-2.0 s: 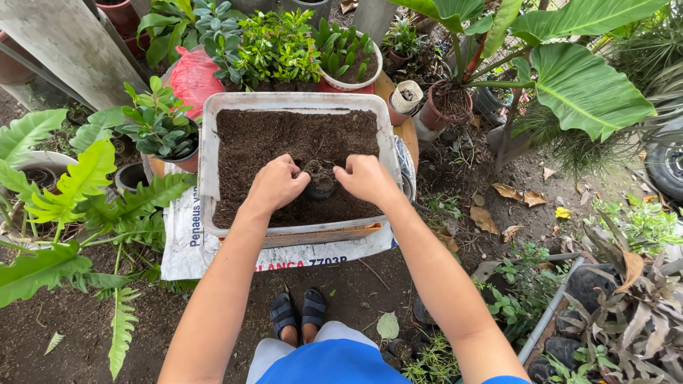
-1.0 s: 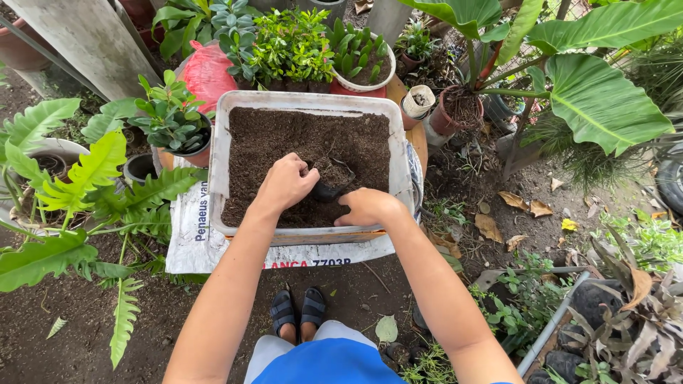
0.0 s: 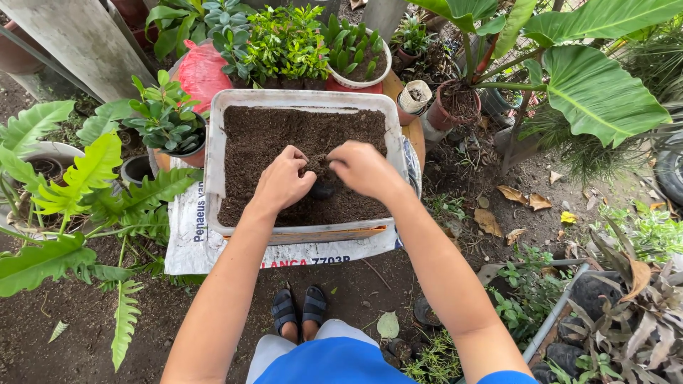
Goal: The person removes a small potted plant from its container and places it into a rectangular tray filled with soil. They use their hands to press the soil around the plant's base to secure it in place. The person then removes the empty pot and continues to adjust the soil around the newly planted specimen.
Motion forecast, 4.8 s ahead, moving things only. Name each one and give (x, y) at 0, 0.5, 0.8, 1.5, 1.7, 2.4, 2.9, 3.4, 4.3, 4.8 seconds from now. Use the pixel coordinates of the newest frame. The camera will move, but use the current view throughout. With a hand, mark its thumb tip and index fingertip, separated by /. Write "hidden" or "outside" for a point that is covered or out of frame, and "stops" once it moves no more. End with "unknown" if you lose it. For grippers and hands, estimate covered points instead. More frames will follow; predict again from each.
left hand: (311, 174)/(305, 170) (308, 170)/(302, 174) (309, 168)/(303, 173) (308, 172)/(305, 174) (308, 172)/(305, 176) (307, 169)/(305, 174) (306, 173)/(298, 177) (304, 170)/(295, 177) (306, 173)/(301, 177) (293, 174)/(289, 183)
right hand: (331, 166)/(329, 159) (340, 161)/(342, 163) (346, 162)/(355, 175) (335, 178)/(325, 167) (337, 178)/(320, 162) (344, 154)/(345, 148) (344, 164)/(345, 160) (330, 150)/(338, 157) (344, 170)/(326, 162) (350, 194)/(345, 174)

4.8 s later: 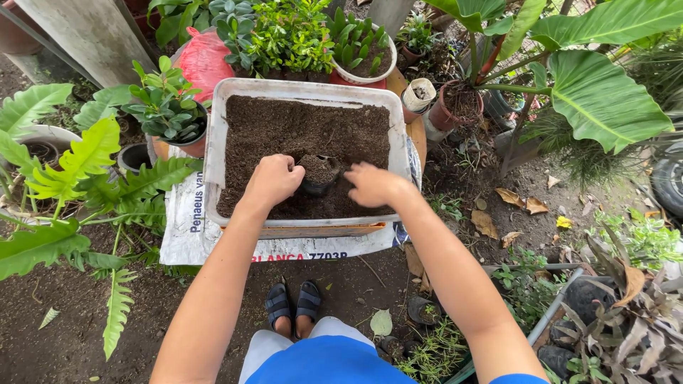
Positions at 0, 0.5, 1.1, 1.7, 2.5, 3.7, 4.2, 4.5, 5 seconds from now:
left hand: (297, 169)/(292, 178) (303, 170)/(297, 176) (303, 172)/(297, 174) (308, 168)/(306, 151) (320, 173)/(318, 153) (292, 157)/(298, 154) (298, 163)/(304, 155) (302, 158)/(304, 153) (170, 170)/(168, 163)
right hand: (352, 192)/(347, 172) (361, 208)/(353, 191) (324, 175)/(317, 169) (351, 151)/(345, 141) (331, 171)/(341, 159) (346, 151)/(345, 143) (315, 165)/(314, 154) (325, 157)/(333, 156) (211, 177)/(199, 166)

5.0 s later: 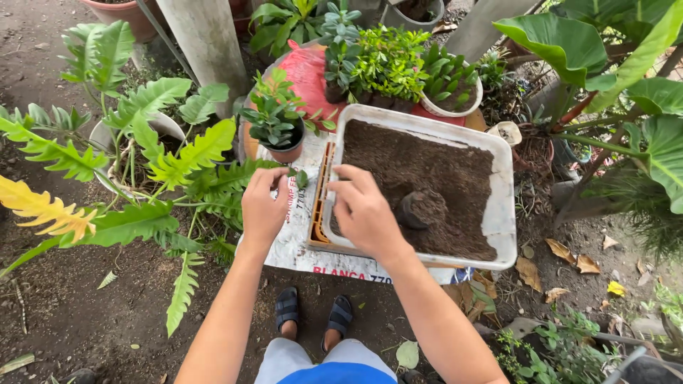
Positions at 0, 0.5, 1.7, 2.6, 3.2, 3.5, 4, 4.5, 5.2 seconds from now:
small black plastic nursery bag: (420, 209) (420, 209) (420, 209) (420, 209) (420, 209) (420, 209) (420, 209) (420, 209) (407, 215)
plant cutting with thick oval green leaves: (315, 122) (315, 122) (315, 122) (349, 92) (361, 77) (445, 110) (473, 144) (471, 156) (462, 173)
left hand: (286, 178)/(286, 171) (314, 159)/(317, 157) (310, 142)/(307, 132) (331, 90)/(328, 77) (351, 75)/(345, 56) (410, 115)/(400, 90) (424, 200)/(425, 189) (430, 211)/(428, 201) (401, 196)/(405, 188)
right hand: (337, 196)/(331, 185) (325, 150)/(322, 142) (326, 151)/(326, 146) (326, 145)/(323, 135) (370, 121)/(373, 112) (418, 155)/(422, 143) (446, 184)/(446, 169) (440, 183)/(448, 171) (442, 194)/(438, 189)

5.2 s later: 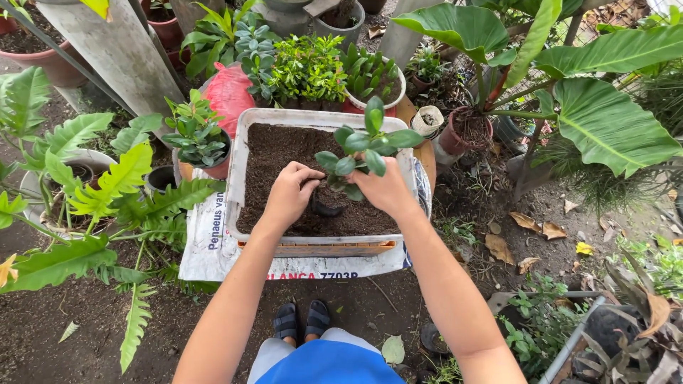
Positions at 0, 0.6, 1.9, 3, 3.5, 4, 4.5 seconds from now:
plant cutting with thick oval green leaves: (363, 148) (342, 162) (339, 172) (333, 167) stops
left hand: (319, 182)/(321, 174) (313, 187)/(311, 183) (313, 189)/(313, 177) (325, 203)/(318, 180) (321, 200)/(320, 185) (303, 193)/(311, 191) (310, 193)/(314, 184)
right hand: (348, 171)/(345, 168) (336, 178)/(337, 173) (359, 186)/(350, 164) (337, 198)/(335, 187) (337, 193)/(334, 179) (342, 229)/(350, 215) (360, 209)/(352, 201)

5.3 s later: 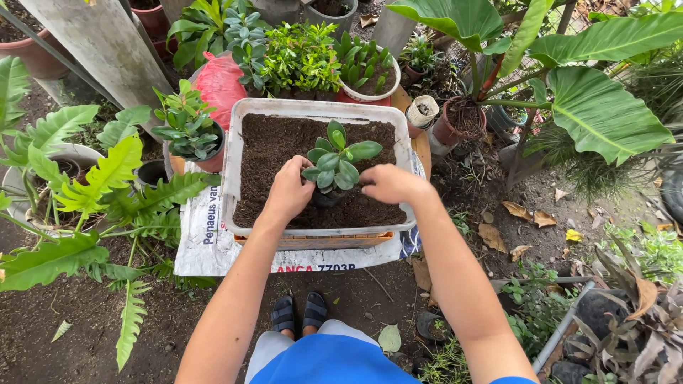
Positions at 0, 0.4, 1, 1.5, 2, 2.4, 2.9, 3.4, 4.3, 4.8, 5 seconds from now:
left hand: (311, 177)/(309, 168) (327, 197)/(318, 169) (324, 177)/(320, 166) (323, 175)/(317, 168) (319, 186)/(318, 171) (316, 183)/(317, 167) (295, 177)/(302, 167) (305, 179)/(314, 165) (312, 178)/(317, 161) (317, 185)/(317, 170) (311, 177)/(312, 167)
right hand: (365, 190)/(359, 179) (330, 224)/(326, 213) (352, 206)/(347, 198) (344, 193)/(338, 181) (335, 194)/(338, 183) (344, 185)/(340, 168) (357, 186)/(344, 168) (362, 212)/(353, 197) (343, 164)/(341, 168) (344, 186)/(344, 180) (352, 185)/(349, 176)

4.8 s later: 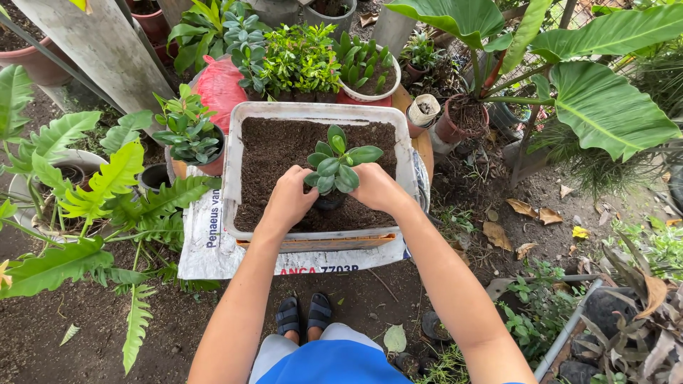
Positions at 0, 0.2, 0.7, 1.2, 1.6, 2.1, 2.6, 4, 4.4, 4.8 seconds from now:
left hand: (317, 188)/(316, 173) (311, 180)/(311, 170) (320, 196)/(316, 184) (323, 196)/(319, 186) (316, 190)/(315, 184) (320, 187)/(317, 178) (316, 190)/(325, 174) (316, 187)/(314, 178) (305, 182)/(309, 172) (316, 184)/(306, 193)
right hand: (344, 188)/(344, 183) (352, 187)/(348, 178) (340, 198)/(340, 182) (338, 192)/(341, 180) (338, 192)/(337, 180) (339, 190)/(336, 169) (346, 180)/(338, 167) (340, 188)/(343, 175) (355, 185)/(351, 163) (348, 181)/(347, 185)

